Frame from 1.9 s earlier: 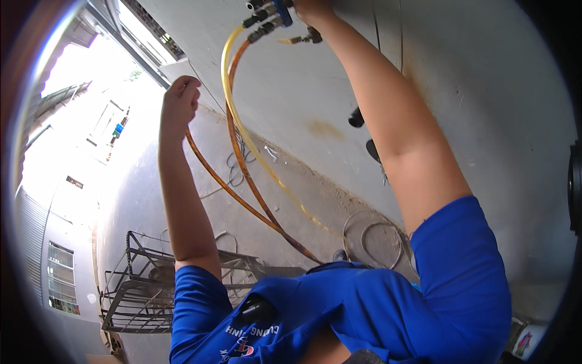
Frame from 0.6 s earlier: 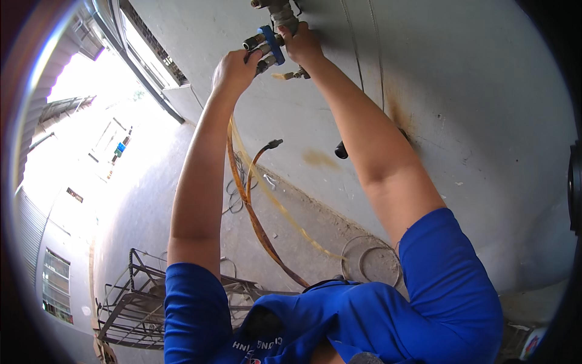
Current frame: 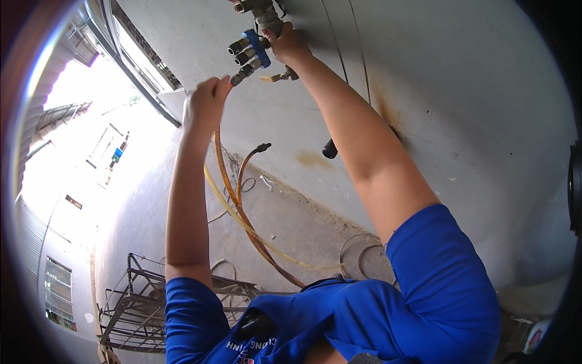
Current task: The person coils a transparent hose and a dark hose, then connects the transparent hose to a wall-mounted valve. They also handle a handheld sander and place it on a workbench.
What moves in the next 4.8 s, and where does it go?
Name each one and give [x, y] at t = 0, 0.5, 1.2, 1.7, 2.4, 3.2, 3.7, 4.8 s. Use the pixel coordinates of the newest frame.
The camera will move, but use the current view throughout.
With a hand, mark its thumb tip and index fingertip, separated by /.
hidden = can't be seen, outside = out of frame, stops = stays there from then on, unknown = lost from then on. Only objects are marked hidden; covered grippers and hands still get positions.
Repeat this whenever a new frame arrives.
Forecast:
dark brown air hose: [241, 182] [241, 182] [241, 182] [241, 238] outside stops
orange-brown air hose: [221, 164] [225, 181] [234, 231] outside stops
left hand: [235, 83]/[224, 96] [253, 71]/[242, 77] [255, 70]/[250, 79] [330, 186]/[321, 181] [364, 272]/[373, 266] outside outside unknown
right hand: [264, 32]/[283, 32] [265, 32]/[285, 31] [274, 26]/[291, 22] unknown

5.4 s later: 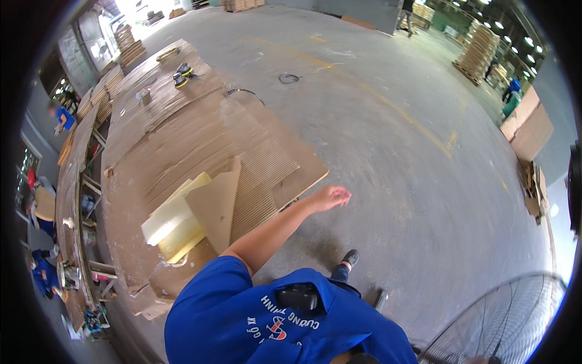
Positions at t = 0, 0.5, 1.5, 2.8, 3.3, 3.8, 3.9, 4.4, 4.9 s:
dark brown air hose: [246, 91] [246, 91] [311, 85] [406, 53] [402, 34] [402, 26] [404, 27] [366, 3] [362, 0]
left hand: [347, 197]/[347, 198] [317, 131]/[312, 133] [299, 85]/[300, 86] [412, 66]/[408, 68] [405, 7]/[406, 6] outside outside [341, 50]/[333, 48] [374, 96]/[379, 104]
right hand: [363, 322]/[363, 321] [427, 195]/[426, 197] [359, 92]/[361, 96] [380, 46]/[384, 42] [399, 7]/[397, 9] outside/[393, 0] outside outside outside

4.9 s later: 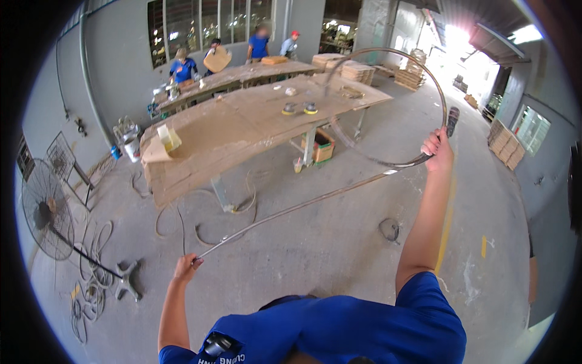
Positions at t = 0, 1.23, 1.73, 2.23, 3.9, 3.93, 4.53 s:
dark brown air hose: [387, 162] [207, 224] [298, 185] [465, 188] [466, 181] [465, 183] [338, 222]
left hand: [205, 257]/[196, 262] [214, 204]/[225, 198] [244, 262]/[248, 244] [247, 265]/[248, 265] [230, 255]/[231, 255] [231, 253]/[232, 253] [203, 194]/[204, 194]
right hand: [441, 127]/[435, 135] [244, 216]/[247, 219] [387, 183]/[389, 188] [520, 174]/[513, 184] [528, 187]/[519, 176] [525, 190]/[516, 180] [368, 223]/[369, 216]

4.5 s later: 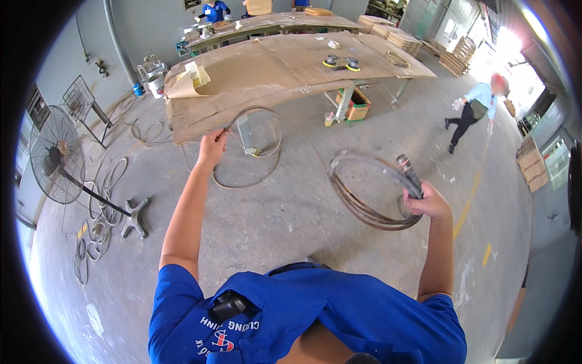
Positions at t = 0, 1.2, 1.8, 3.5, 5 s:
dark brown air hose: [373, 191] [415, 146] [408, 249] [468, 132] [323, 141]
left hand: [228, 134]/[230, 135] [233, 184]/[235, 187] [164, 98]/[168, 101] [229, 189]/[227, 186] [161, 106]/[172, 103]
right hand: [404, 201]/[407, 193] [456, 174]/[455, 176] [487, 223]/[482, 213] [506, 140]/[505, 151] [382, 80]/[386, 67]

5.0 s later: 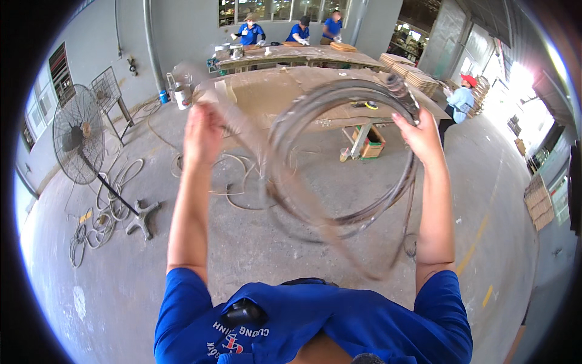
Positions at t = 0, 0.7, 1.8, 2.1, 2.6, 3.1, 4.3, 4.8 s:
dark brown air hose: [341, 164] [317, 211] [445, 176] [365, 212] [302, 185] [349, 110] [310, 194] [319, 197]
left hand: [201, 111]/[211, 111] [260, 82]/[270, 96] [213, 176]/[210, 171] [232, 85]/[234, 80] [369, 125]/[374, 126] [355, 204]/[347, 177] [310, 126]/[322, 105] [319, 138]/[327, 124]
right hand: [395, 115]/[399, 104] [370, 149]/[369, 123] [486, 178]/[487, 186] [414, 172]/[415, 167] [363, 125]/[372, 102] [439, 73]/[439, 78] [351, 148]/[354, 133] [360, 149]/[363, 131]

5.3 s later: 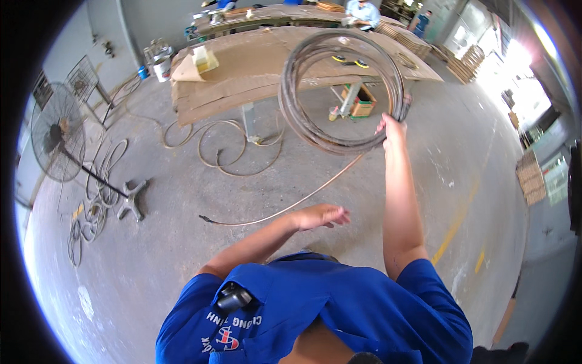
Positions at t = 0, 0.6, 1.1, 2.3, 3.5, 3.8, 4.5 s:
dark brown air hose: [342, 93] [327, 183] [273, 213] [392, 187] [393, 108] [403, 116] [436, 104]
left hand: [332, 202]/[344, 208] [241, 188]/[248, 188] [298, 209]/[300, 202] [379, 167]/[377, 159] [390, 81]/[390, 73] [403, 105]/[406, 116] [431, 95]/[426, 105]
right hand: [383, 113]/[385, 117] [358, 187]/[362, 186] [308, 210]/[309, 202] [413, 190]/[418, 187] [408, 133]/[402, 117] [419, 129]/[405, 116] [448, 113]/[444, 105]

